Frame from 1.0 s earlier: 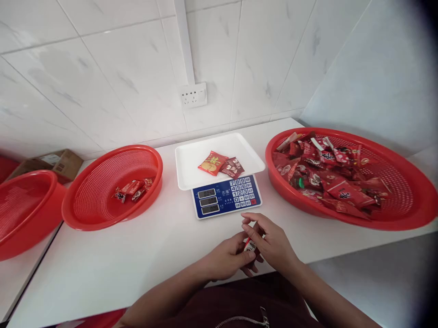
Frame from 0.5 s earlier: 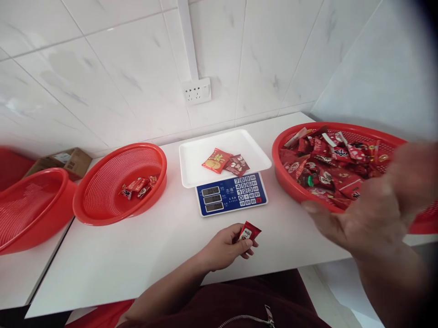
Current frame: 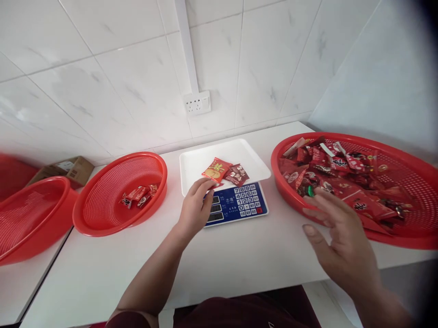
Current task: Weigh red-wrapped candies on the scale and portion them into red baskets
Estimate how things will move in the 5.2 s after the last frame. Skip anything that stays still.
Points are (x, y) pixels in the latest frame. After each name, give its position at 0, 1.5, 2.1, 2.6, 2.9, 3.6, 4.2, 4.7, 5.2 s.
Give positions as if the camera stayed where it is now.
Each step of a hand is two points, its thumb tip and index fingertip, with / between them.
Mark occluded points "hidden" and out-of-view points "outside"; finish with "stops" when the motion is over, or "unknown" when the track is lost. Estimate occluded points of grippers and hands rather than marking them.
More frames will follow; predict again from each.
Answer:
narrow red packet with white label: (214, 185) (224, 182) stops
red square packet with cartoon face: hidden (366, 197) hidden (264, 235) (260, 232) (254, 227) (200, 184) (218, 172) (223, 172)
dark red packet with white calligraphy circle: hidden hidden hidden hidden hidden hidden (345, 202) (320, 209) (293, 217)
left hand: (212, 192)/(217, 185) (227, 213)/(225, 198) (230, 218)/(228, 202) (273, 244)/(269, 228) (266, 239)/(264, 224) (258, 234)/(256, 219) (208, 188)/(204, 176) (218, 170)/(217, 164) (267, 230)/(266, 208)
right hand: (302, 219)/(310, 191) (360, 200)/(349, 183) unknown

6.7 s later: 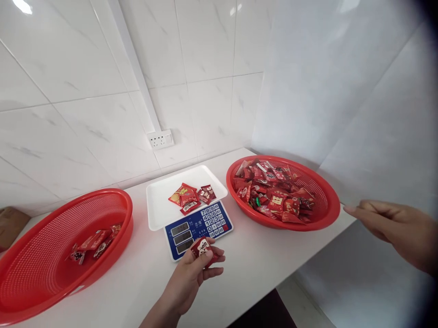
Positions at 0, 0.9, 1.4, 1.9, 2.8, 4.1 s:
dark red packet with white calligraphy circle: (202, 248) (169, 202) (163, 209) (170, 202) (179, 188) (206, 251)
left hand: (210, 248)/(213, 241) (171, 205)/(168, 197) (163, 209)/(159, 198) (168, 203)/(165, 199) (177, 184)/(175, 184) (201, 235)/(200, 231)
right hand: (344, 205)/(389, 225) (268, 262)/(287, 272) unknown

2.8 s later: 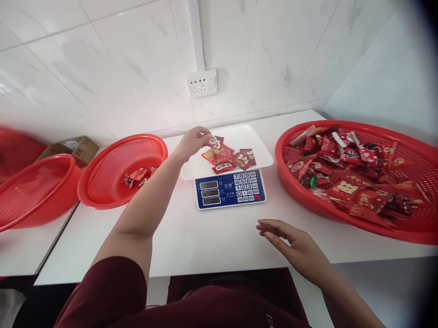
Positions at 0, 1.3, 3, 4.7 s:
dark red packet with white calligraphy circle: (216, 143) (235, 211) (244, 220) (234, 222)
left hand: (213, 137)/(212, 137) (234, 194)/(232, 190) (243, 203)/(241, 200) (231, 207)/(232, 203)
right hand: (265, 231)/(258, 223) (361, 197)/(333, 187) unknown

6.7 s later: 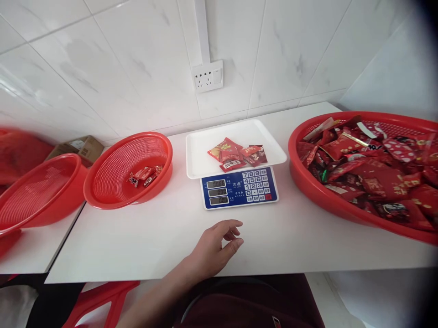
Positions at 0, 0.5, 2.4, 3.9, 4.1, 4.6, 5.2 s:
dark red packet with white lettering: (255, 156) (255, 156) (255, 156) (255, 156) (255, 156) (251, 156) (204, 108)
long dark red packet with white label: hidden hidden (335, 223) (283, 224) stops
left hand: (240, 241)/(242, 226) (231, 177)/(230, 171) (224, 196)/(228, 189) (241, 170)/(238, 157) (264, 172)/(256, 147) (261, 159)/(256, 150) (209, 111)/(210, 109)

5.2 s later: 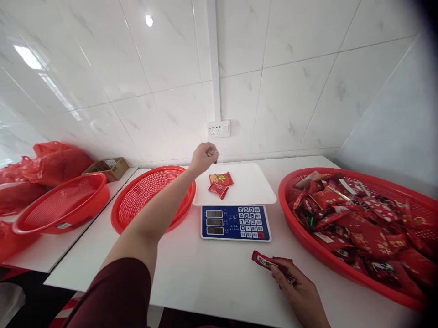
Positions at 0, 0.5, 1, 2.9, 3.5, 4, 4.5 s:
long dark red packet with white label: (268, 262) (266, 262) (267, 262) (210, 182) stops
left hand: (215, 154)/(216, 153) (212, 196)/(213, 172) (220, 183)/(221, 170) (231, 199)/(229, 182) (235, 212)/(236, 193) (223, 205)/(224, 186) (221, 203)/(222, 185)
right hand: (271, 265)/(269, 262) (269, 266)/(267, 262) (270, 267)/(267, 262) outside (361, 241)/(356, 225) (302, 221)/(303, 217) (300, 216)/(300, 212)

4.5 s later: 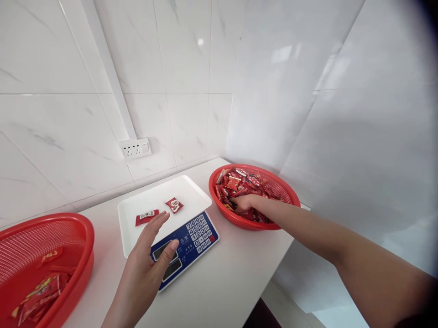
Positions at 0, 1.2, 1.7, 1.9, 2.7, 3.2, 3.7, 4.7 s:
bunch of small red candies: hidden (268, 174) (195, 224) (174, 219) stops
red polka-dot packet: hidden (273, 187) (200, 238) (180, 230) (199, 208) (195, 210) (209, 243) (215, 279)
left hand: (172, 238)/(166, 214) (178, 243)/(174, 222) (190, 231)/(187, 217) (171, 222)/(171, 217) (161, 220)/(162, 210) (171, 217)/(168, 206) (219, 245)/(213, 238) (228, 278)/(219, 267)
right hand: (228, 208)/(227, 205) (261, 178)/(264, 172) (196, 236)/(194, 226) (170, 230)/(168, 219) (181, 203)/(181, 194) (183, 191)/(177, 192) (236, 200)/(227, 189) unknown

